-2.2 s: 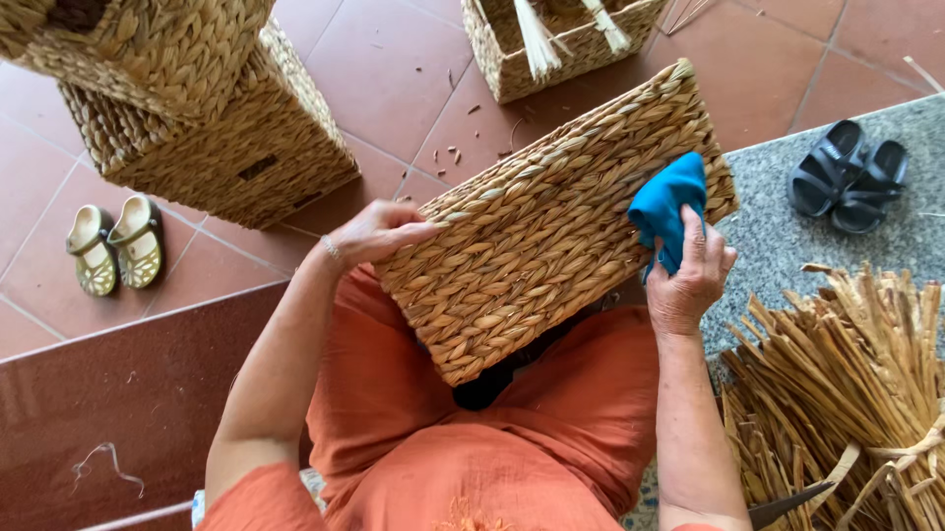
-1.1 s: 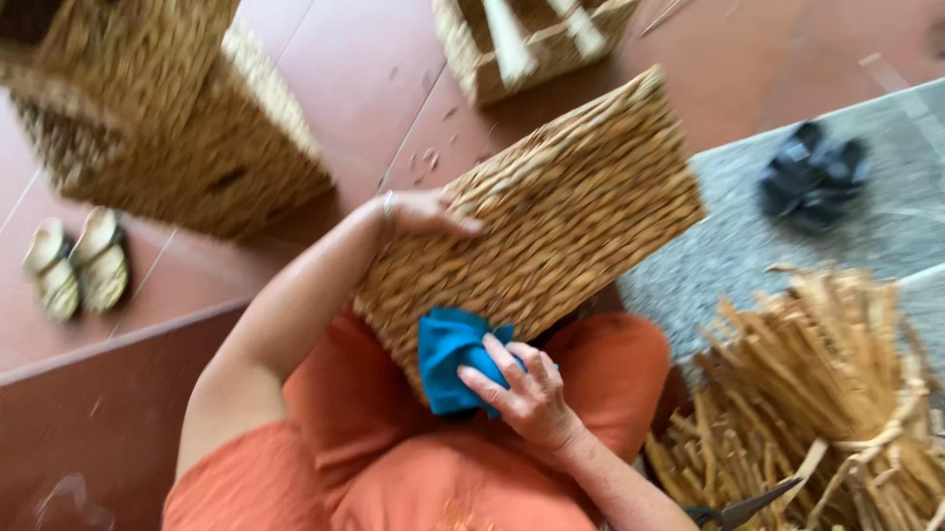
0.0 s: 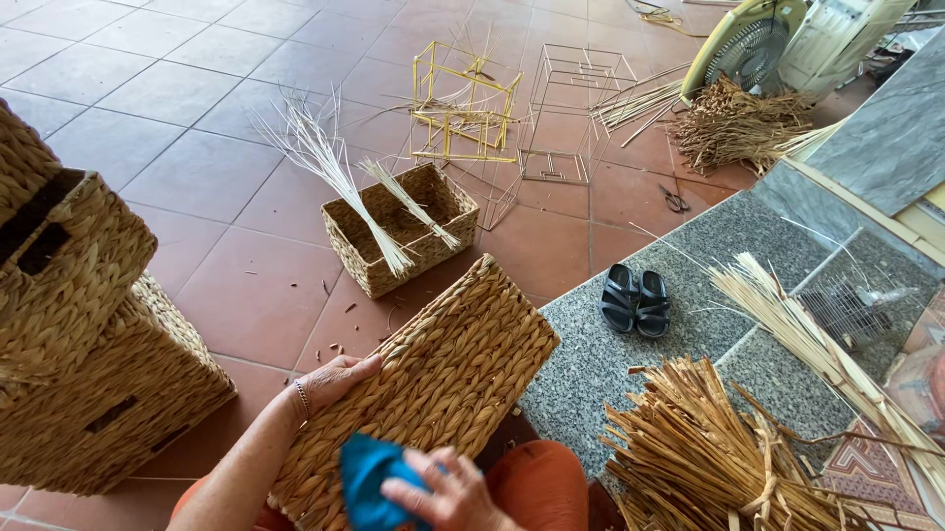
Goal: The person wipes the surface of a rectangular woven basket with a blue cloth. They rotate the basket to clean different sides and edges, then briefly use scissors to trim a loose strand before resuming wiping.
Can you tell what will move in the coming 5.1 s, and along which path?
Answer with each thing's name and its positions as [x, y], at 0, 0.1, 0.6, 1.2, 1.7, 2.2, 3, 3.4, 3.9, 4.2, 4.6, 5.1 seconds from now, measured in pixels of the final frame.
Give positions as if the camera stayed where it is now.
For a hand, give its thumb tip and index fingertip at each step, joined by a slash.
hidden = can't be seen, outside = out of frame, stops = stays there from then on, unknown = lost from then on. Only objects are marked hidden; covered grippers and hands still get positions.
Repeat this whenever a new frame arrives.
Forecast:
blue cloth: [381, 479] [413, 430] [506, 341] [505, 342] [427, 406] [350, 486] [371, 472] [439, 385] [473, 340] [367, 474] [387, 490] [578, 345]
left hand: [377, 360]/[386, 386] [377, 359]/[386, 385] [378, 356]/[387, 384] [379, 353]/[388, 382] [377, 353]/[385, 381] [375, 355]/[371, 359] [373, 353]/[371, 357] [373, 352]/[370, 354] [374, 351]/[368, 367] [375, 352]/[370, 361] [373, 351]/[373, 357] [389, 346]/[386, 353]
right hand: [407, 506]/[394, 486] [438, 458]/[428, 431] [495, 374]/[519, 340] [500, 373]/[519, 340] [455, 434]/[443, 401] [373, 507]/[374, 487] [400, 500]/[381, 483] [467, 405]/[446, 383] [488, 373]/[482, 341] [394, 499]/[373, 477] [407, 511]/[385, 494] [568, 347]/[589, 330]

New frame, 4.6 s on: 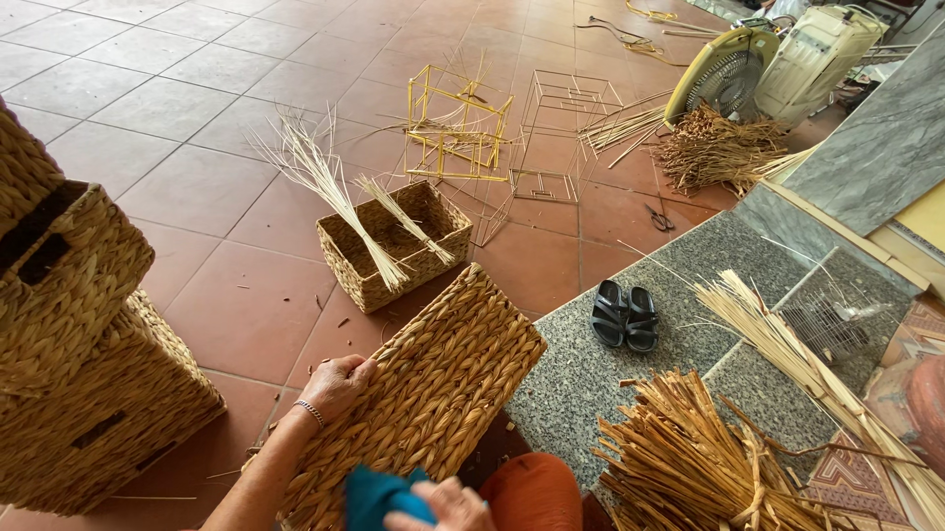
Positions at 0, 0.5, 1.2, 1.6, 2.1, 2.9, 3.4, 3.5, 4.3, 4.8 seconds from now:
rectangular woven basket: [411, 401] [422, 420] [445, 409] [490, 374] [452, 370] [433, 384] [421, 388] [425, 386] [396, 382] [395, 384]
blue cloth: [384, 499] [569, 358] [581, 382] [636, 413] [495, 458] [466, 338] [502, 292] [533, 281] [474, 307] [495, 300]
left hand: [371, 363]/[369, 369] [386, 358]/[383, 365] [465, 333]/[454, 345] [412, 371]/[405, 392] [335, 397]/[342, 409] [333, 367]/[333, 393] [331, 360]/[335, 351] [331, 357]/[337, 357] [296, 340]/[312, 353] [299, 331]/[311, 343]
right hand: [403, 521]/[383, 502] [560, 360]/[580, 344] [581, 383]/[581, 378] [615, 434]/[643, 416] [496, 502]/[505, 459] [494, 380]/[483, 335] [516, 314]/[514, 286] [536, 294]/[550, 268] [493, 324]/[482, 300] [493, 329]/[509, 292]

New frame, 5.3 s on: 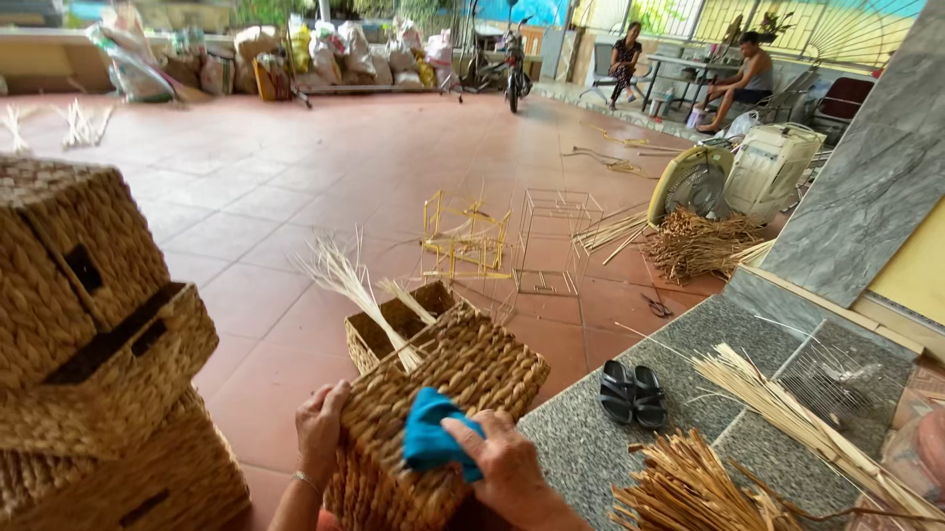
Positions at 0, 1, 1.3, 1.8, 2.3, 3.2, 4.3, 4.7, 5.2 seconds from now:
rectangular woven basket: [439, 413] [457, 430] [451, 427] [432, 428] [418, 436] [415, 429] [421, 430] [421, 436] [381, 444]
blue cloth: [439, 432] [440, 371] [525, 325] [427, 454] [520, 367] [475, 394] [526, 353] [481, 400] [550, 450]
left hand: [342, 386]/[353, 392] [371, 403]/[381, 416] [372, 403]/[380, 412] [329, 391]/[340, 399] [330, 388]/[343, 395] [333, 380]/[334, 393] [351, 387]/[344, 402] [379, 372]/[366, 390] [300, 411]/[287, 424]
right hand: [464, 464]/[451, 420] [465, 383]/[446, 365] [531, 347]/[537, 317] [474, 485]/[439, 446] [530, 399]/[527, 361] [486, 429]/[489, 390] [530, 381]/[537, 351] [501, 436]/[490, 394] [558, 467]/[560, 457]

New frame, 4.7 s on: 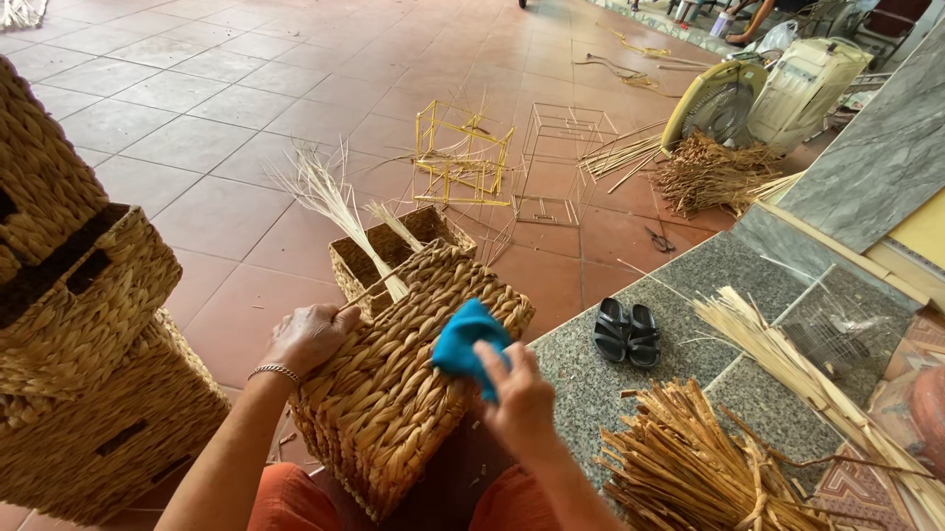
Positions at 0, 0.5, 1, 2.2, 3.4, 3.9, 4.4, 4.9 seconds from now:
rectangular woven basket: [406, 376] [365, 381] [303, 440] [344, 431] [469, 406] [474, 413] [477, 410] [469, 405]
blue cloth: [471, 344] [543, 396] [435, 374] [524, 383] [445, 431] [517, 400] [525, 402] [547, 389]
left hand: [359, 309]/[347, 326] [274, 348]/[263, 359] [182, 407]/[195, 404] [218, 352]/[218, 375] [340, 407]/[348, 410] [506, 349]/[499, 336] [554, 337]/[544, 326] [552, 336]/[550, 336]
right hand: [491, 381]/[481, 338] [551, 415]/[553, 403] [443, 386]/[447, 357] [539, 383]/[521, 374] [477, 456]/[453, 428] [536, 436]/[529, 398] [526, 444]/[536, 402] [566, 352]/[568, 326]

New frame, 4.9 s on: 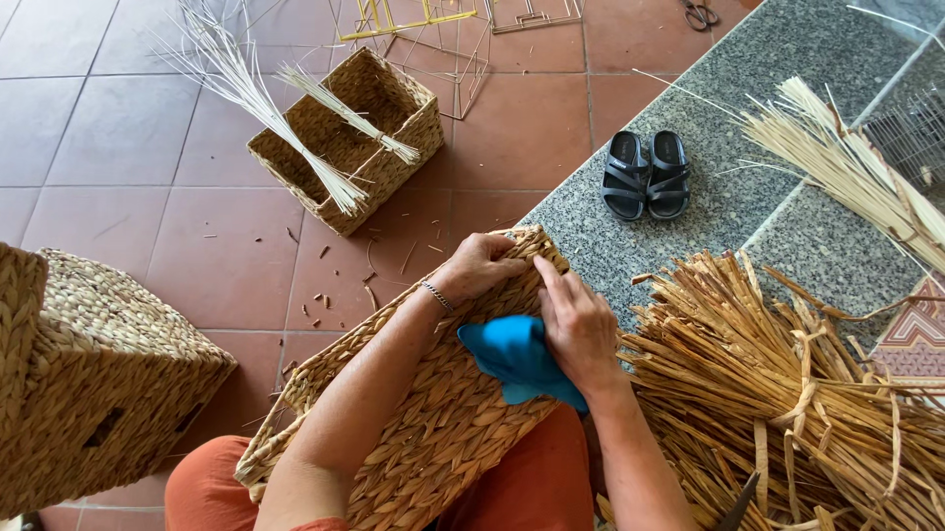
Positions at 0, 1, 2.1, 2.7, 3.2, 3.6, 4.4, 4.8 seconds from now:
rectangular woven basket: [421, 391] [416, 395] [447, 374] [435, 395] [413, 386] [407, 385] [415, 380] [408, 397]
blue cloth: [517, 357] [517, 349] [498, 348] [495, 338] [358, 400] [406, 363] [292, 495] [533, 295]
left hand: [523, 266]/[522, 260] [522, 256]/[529, 254] [532, 255]/[521, 254] [398, 345]/[389, 310] [264, 391]/[270, 381] [253, 384]/[265, 378] [258, 392]/[273, 393] [259, 397]/[273, 403]
right hand: [540, 297]/[538, 260] [549, 283]/[532, 252] [490, 384]/[520, 328] [499, 375]/[522, 326] [397, 412]/[370, 377] [438, 378]/[415, 352] [346, 503]/[295, 491] [541, 327]/[548, 292]

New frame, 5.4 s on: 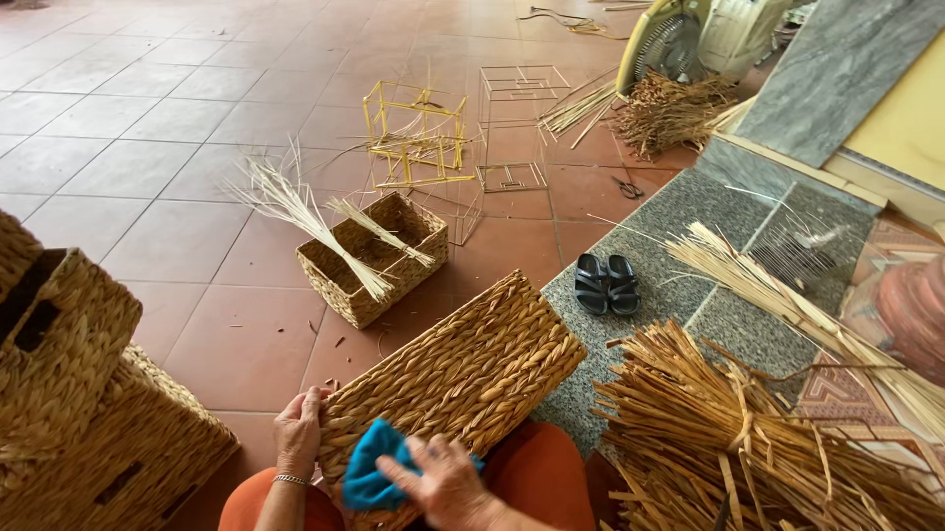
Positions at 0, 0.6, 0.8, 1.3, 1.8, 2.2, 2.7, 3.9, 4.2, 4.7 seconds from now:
rectangular woven basket: [447, 386] [447, 407] [449, 399] [447, 405] [440, 407] [447, 386] [447, 376] [464, 400] [457, 402] [465, 401]
blue cloth: [376, 465] [531, 328] [388, 408] [421, 442] [546, 340] [454, 383] [450, 379] [452, 409] [560, 361] [395, 491]
left hand: [313, 392]/[328, 396] [322, 394]/[335, 399] [319, 395]/[331, 396] [320, 398]/[328, 402] [320, 398]/[328, 404] [314, 398]/[323, 401] [312, 372]/[324, 384] [333, 411]/[344, 419] [334, 428]/[345, 427] [334, 410]/[336, 432]
right hand: [410, 483]/[384, 456] [542, 350]/[547, 317] [425, 433]/[402, 403] [456, 458]/[428, 436] [545, 365]/[552, 334] [477, 422]/[466, 383] [491, 404]/[462, 383] [482, 427]/[462, 405] [565, 392]/[565, 353] [438, 522]/[409, 503]

